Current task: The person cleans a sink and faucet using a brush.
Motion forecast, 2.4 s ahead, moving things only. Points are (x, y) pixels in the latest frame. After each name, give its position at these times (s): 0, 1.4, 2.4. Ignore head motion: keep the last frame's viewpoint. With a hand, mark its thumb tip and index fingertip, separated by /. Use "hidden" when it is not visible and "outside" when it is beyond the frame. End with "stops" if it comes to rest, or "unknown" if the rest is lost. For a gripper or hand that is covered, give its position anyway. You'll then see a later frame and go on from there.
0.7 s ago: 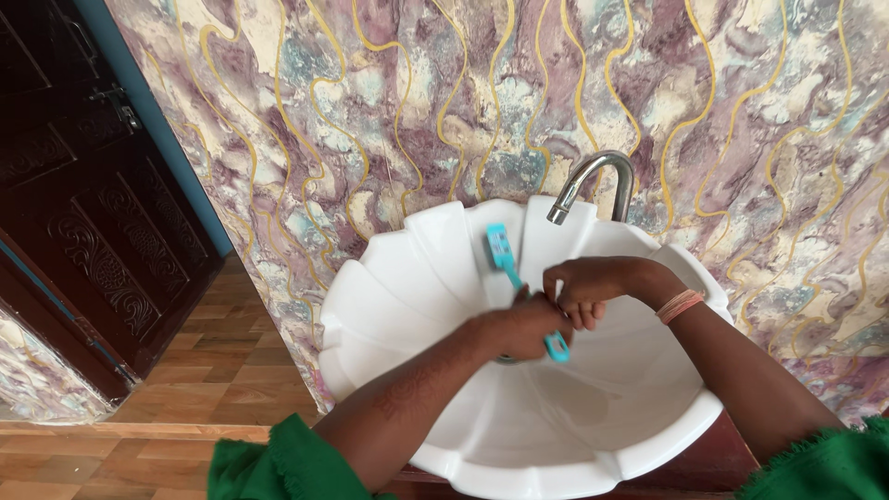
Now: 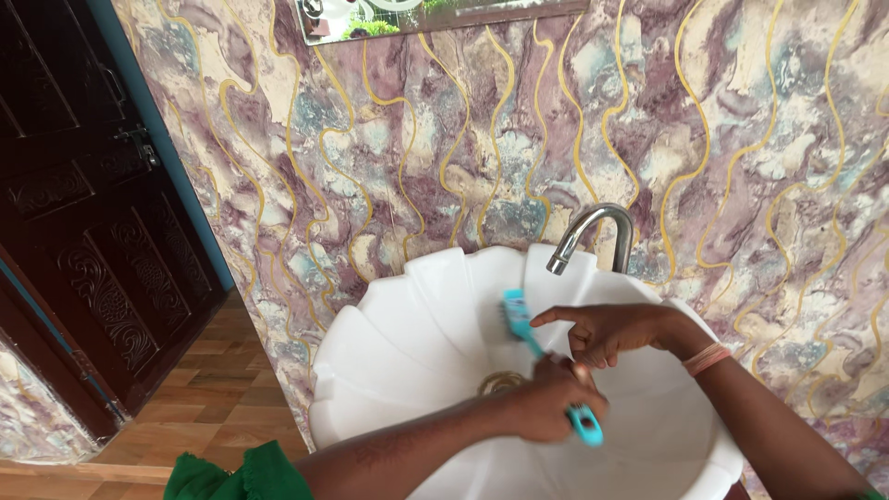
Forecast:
turquoise cleaning brush: (547, 365) (563, 315) (557, 313)
left hand: (559, 423)/(587, 425) (580, 350)/(576, 355) (563, 293)/(555, 281)
right hand: (581, 379)/(535, 334) (580, 299)/(563, 317) (575, 305)/(582, 331)

